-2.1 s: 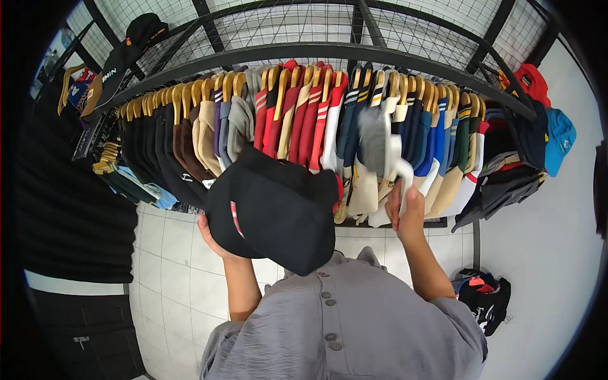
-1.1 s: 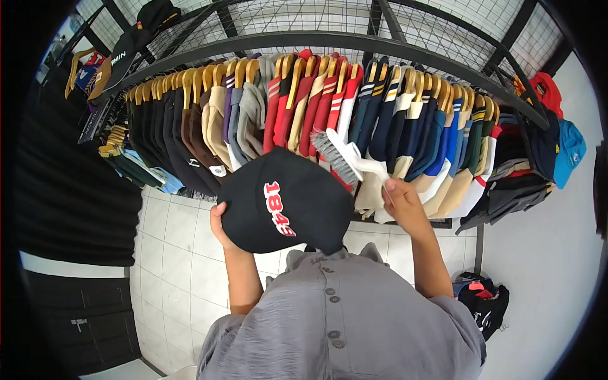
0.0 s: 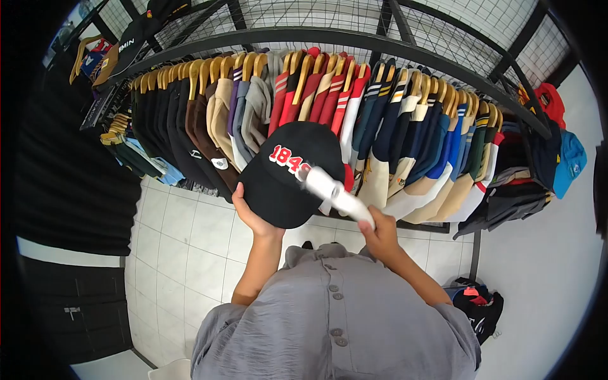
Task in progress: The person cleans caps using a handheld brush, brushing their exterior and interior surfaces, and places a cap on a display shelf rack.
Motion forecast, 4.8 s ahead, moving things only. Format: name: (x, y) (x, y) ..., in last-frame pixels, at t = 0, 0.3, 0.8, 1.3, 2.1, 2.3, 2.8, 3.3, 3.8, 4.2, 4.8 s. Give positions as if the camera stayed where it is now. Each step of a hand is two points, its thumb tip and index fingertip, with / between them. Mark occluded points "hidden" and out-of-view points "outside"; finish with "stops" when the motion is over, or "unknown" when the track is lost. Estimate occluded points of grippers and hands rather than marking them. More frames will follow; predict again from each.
black cap with red 1849 logo: (290, 171) (301, 170) (309, 160) (303, 160) (313, 187) (315, 193) (316, 162) (319, 174) (311, 185) (293, 168) (288, 189)
white handheld brush with gray bristles: (334, 193) (328, 203) (312, 197) (319, 172) (380, 149) (370, 144) (378, 174) (376, 182) (375, 164) (312, 199) (372, 154)
left hand: (238, 185)/(261, 164) (248, 182)/(271, 162) (262, 209)/(287, 177) (288, 206)/(290, 173) (235, 165)/(263, 157) (242, 165)/(270, 160) (245, 174)/(294, 148) (277, 168)/(308, 153) (286, 181)/(313, 168) (253, 172)/(281, 155) (252, 200)/(268, 171)
right hand: (347, 234)/(357, 227) (349, 237)/(365, 228) (348, 219)/(347, 226) (349, 208)/(349, 214) (401, 187)/(375, 200) (379, 198)/(372, 216) (359, 201)/(361, 215) (351, 212)/(345, 226) (377, 201)/(376, 199) (340, 229)/(353, 215) (392, 181)/(384, 194)

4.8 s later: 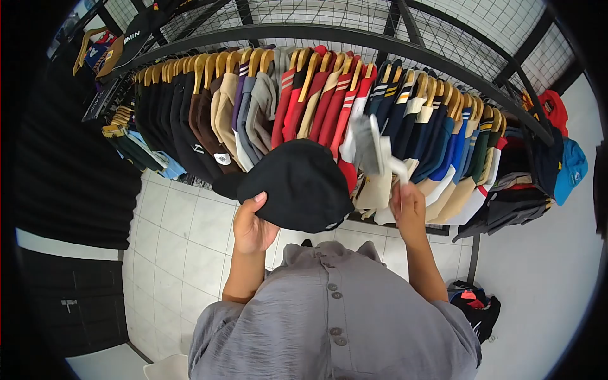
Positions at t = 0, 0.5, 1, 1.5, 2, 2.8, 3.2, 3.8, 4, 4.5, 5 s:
black cap with red 1849 logo: (295, 186) (200, 233) (263, 188) (284, 187) (305, 196) (325, 237) (317, 234) (327, 247) (326, 236) (302, 171) (296, 176)
white handheld brush with gray bristles: (378, 154) (355, 164) (348, 169) (318, 259) (362, 161) (370, 201) (354, 205) (354, 223) (374, 160) (330, 198) (348, 170)
left hand: (258, 196)/(275, 168) (169, 200)/(187, 172) (193, 191)/(228, 157) (245, 176)/(277, 159) (261, 189)/(299, 178) (270, 248)/(302, 255) (267, 249)/(296, 250) (278, 261)/(306, 258) (280, 255)/(307, 252) (266, 173)/(291, 158) (250, 177)/(271, 155)
right hand: (398, 182)/(388, 194) (383, 186)/(379, 200) (383, 195)/(364, 206) (340, 250)/(348, 237) (371, 196)/(377, 191) (392, 198)/(390, 200) (390, 206)/(387, 217) (388, 230)/(387, 221) (391, 190)/(396, 191) (353, 221)/(354, 215) (359, 199)/(356, 203)

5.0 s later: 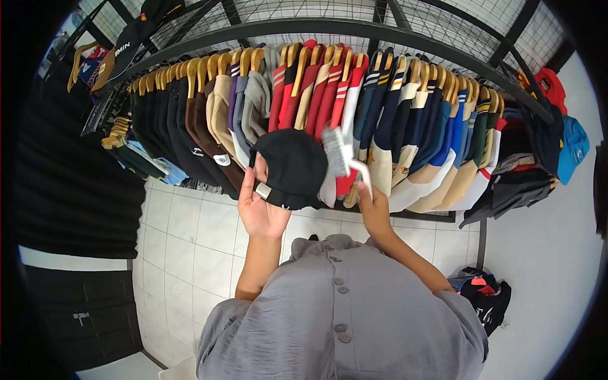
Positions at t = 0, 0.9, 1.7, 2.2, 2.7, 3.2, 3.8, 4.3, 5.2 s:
black cap with red 1849 logo: (291, 169) (323, 210) (326, 213) (296, 165) hidden hidden (265, 157) (278, 175) (322, 218)
white handheld brush with gray bristles: (345, 160) (373, 142) (385, 147) (342, 189) (338, 195) (343, 198) (344, 191) (359, 142) (322, 154)
left hand: (245, 174)/(264, 150) (268, 192)/(312, 184) (281, 189)/(318, 186) (254, 175)/(277, 148) unknown
right hand: (357, 188)/(355, 193) (367, 173)/(371, 176) (396, 179)/(394, 184) (360, 208)/(367, 200) (352, 213)/(359, 205) (361, 211)/(367, 201) (362, 202)/(365, 196) (380, 159)/(378, 174) (354, 156)/(360, 163)

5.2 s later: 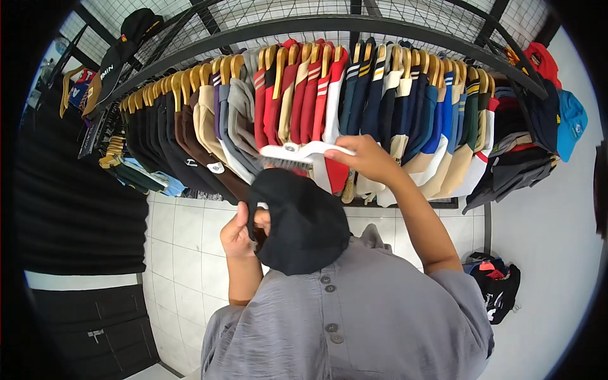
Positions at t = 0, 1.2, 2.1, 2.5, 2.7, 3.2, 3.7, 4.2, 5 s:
black cap with red 1849 logo: (300, 220) (271, 164) (279, 182) (286, 191) (294, 198) (320, 232) (318, 228) (315, 224) (277, 162)
white handheld brush with gray bristles: (300, 155) (334, 158) (335, 179) (343, 189) (375, 184) (331, 148) (377, 186) (350, 187) (323, 200)
left hand: (230, 206)/(265, 208) (230, 187)/(250, 149) (241, 182)/(261, 153) (241, 192)/(262, 164) (244, 200)/(270, 179) (262, 236)/(303, 245) (259, 229)/(300, 247) (253, 218)/(298, 224) (217, 181)/(220, 146)
right hand: (332, 154)/(342, 160) (373, 178)/(365, 194) (347, 200)/(356, 197) (361, 188)/(367, 192) (387, 171)/(388, 167) (362, 167)/(359, 160) (390, 189)/(385, 182) (378, 192)/(381, 196) (353, 202)/(358, 198)

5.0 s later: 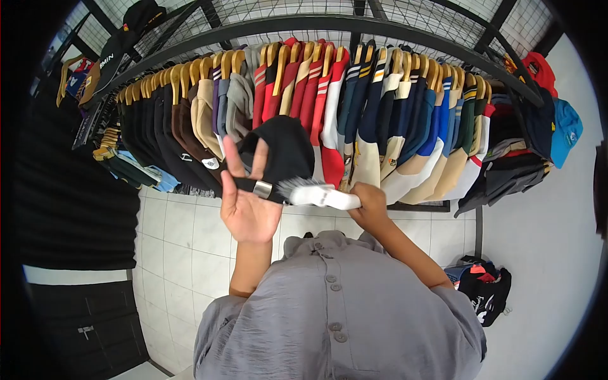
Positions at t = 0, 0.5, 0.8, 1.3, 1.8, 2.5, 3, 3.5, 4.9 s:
black cap with red 1849 logo: (281, 156) (273, 165) (249, 168) (268, 197) (281, 229) (231, 176) (248, 172) (256, 175) (280, 157)
white handheld brush with gray bristles: (321, 197) (323, 214) (377, 165) (325, 159) (296, 163) (298, 218) (307, 162) (314, 167) (319, 154)
left hand: (219, 172)/(223, 137) (197, 188)/(191, 155) (192, 198)/(190, 169) (189, 220)/(191, 227) (199, 256)/(217, 273) (183, 212)/(173, 175) (209, 212)/(201, 163) (197, 196)/(192, 156) (270, 189)/(263, 174)
right hand: (351, 200)/(356, 196) (334, 199)/(346, 197) (354, 179)/(354, 172) (335, 179)/(338, 187) (328, 168)/(330, 167) (317, 218)/(324, 220) (301, 200)/(315, 166) (299, 213)/(313, 170) (337, 165)/(352, 164)

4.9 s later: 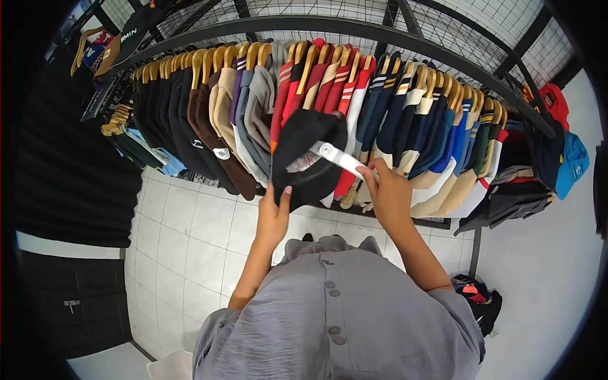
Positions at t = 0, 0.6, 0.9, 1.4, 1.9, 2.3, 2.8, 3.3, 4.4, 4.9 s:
black cap with red 1849 logo: (302, 157) (311, 148) (335, 159) (321, 154) (297, 214) (288, 226) (277, 210) (283, 209) (292, 137) (284, 132)
white handheld brush with gray bristles: (342, 160) (358, 166) (356, 188) (356, 159) (340, 202) (326, 225) (321, 203) (322, 171) (297, 181) (293, 188)
left hand: (289, 188)/(282, 172) (290, 197)/(283, 164) (303, 200)/(301, 167) (292, 192)/(291, 163) (270, 210)/(290, 174) (263, 212)/(280, 187) (255, 206)/(270, 174) (262, 204)/(268, 176) (262, 177)/(251, 164) (259, 188)/(249, 173)
right hand: (359, 172)/(372, 173) (373, 175)/(361, 203) (350, 182)/(355, 187) (375, 169)/(365, 191) (352, 205)/(365, 201) (339, 225)/(351, 223) (333, 210)/(343, 211) (347, 185)/(353, 183) (326, 206)/(327, 213) (317, 219)/(323, 211)

